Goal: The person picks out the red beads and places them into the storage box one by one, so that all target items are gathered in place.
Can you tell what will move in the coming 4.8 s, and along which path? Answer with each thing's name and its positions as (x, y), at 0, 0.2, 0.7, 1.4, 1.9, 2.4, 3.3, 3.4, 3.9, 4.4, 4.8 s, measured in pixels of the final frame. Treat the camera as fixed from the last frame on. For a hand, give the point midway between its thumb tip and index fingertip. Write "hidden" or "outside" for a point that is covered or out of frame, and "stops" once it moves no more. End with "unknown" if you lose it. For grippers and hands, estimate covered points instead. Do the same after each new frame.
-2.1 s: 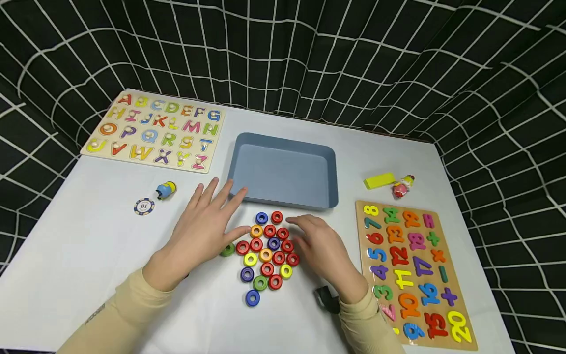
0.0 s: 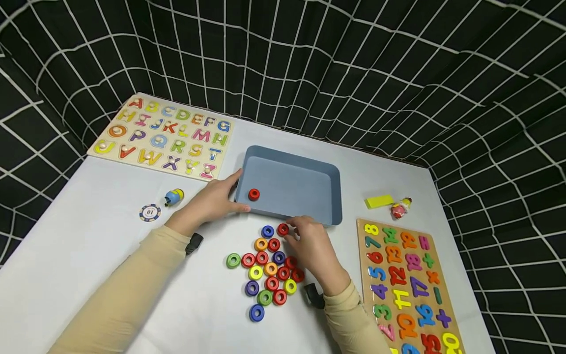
red ring bead: (283, 230) (281, 231) (279, 219) (259, 206) stops
red ring bead: (291, 263) (291, 263) (291, 263) (291, 263) (291, 263) (291, 262) (280, 199) (278, 200) (276, 207) stops
right hand: (290, 232) (286, 234) (283, 220) (272, 198) (286, 215) (296, 263) (285, 198) (284, 198) (300, 211) (298, 269) (300, 276)

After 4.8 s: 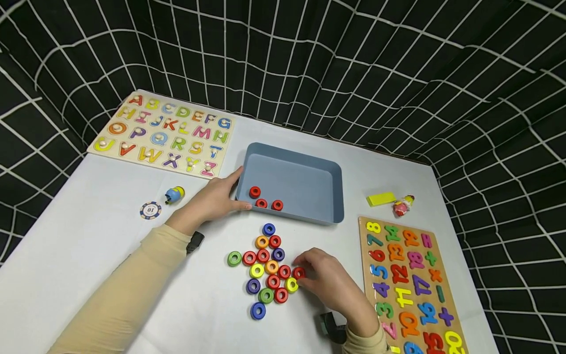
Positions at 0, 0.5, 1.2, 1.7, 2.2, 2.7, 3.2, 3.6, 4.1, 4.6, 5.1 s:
red ring bead: (298, 273) (301, 252) (287, 190) (273, 190) stops
red ring bead: (284, 271) (284, 271) (284, 271) (284, 271) (284, 271) (284, 271) (298, 205) (287, 199) stops
right hand: (301, 275) (304, 253) (292, 189) (284, 188) (292, 244) (288, 274) (301, 204) (296, 195) (298, 207) (286, 279) (284, 288)

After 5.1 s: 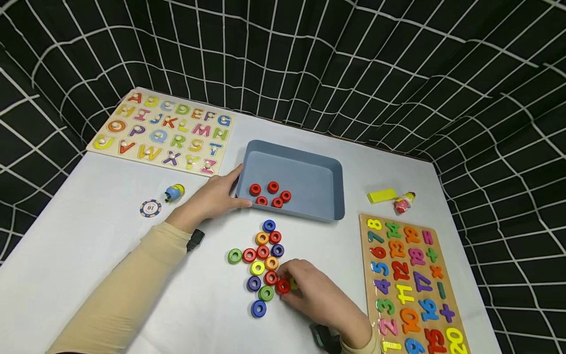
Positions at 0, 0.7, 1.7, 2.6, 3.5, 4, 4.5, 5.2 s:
red ring bead: (283, 286) (302, 203) (294, 208) stops
red ring bead: (275, 237) (275, 237) (276, 237) (309, 198) (304, 193) stops
red ring bead: (263, 252) (263, 252) (263, 252) (263, 252) (263, 252) (263, 252) (261, 254) (318, 201)
right hand: (285, 286) (304, 204) (288, 233) (314, 199) (307, 196) (270, 245) (263, 256) (322, 200)

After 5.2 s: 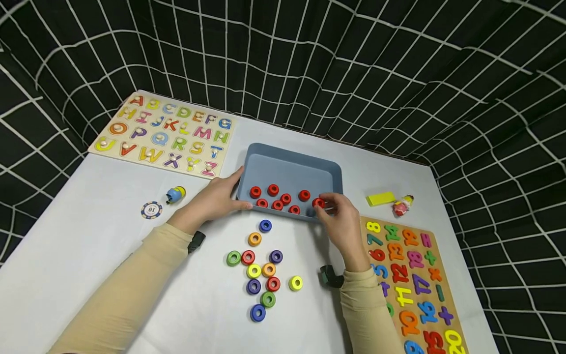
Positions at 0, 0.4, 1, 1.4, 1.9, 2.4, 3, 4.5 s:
red ring bead: (273, 284) (273, 284) (273, 284) (274, 283) (284, 273) (301, 187) (294, 181) (294, 181)
red ring bead: (248, 258) (248, 258) (248, 258) (248, 258) (248, 258) (248, 258) (248, 258) (278, 227)
right hand: (322, 202) (325, 202) (285, 262) (278, 290) (286, 274) (306, 188) (302, 180) (285, 229)

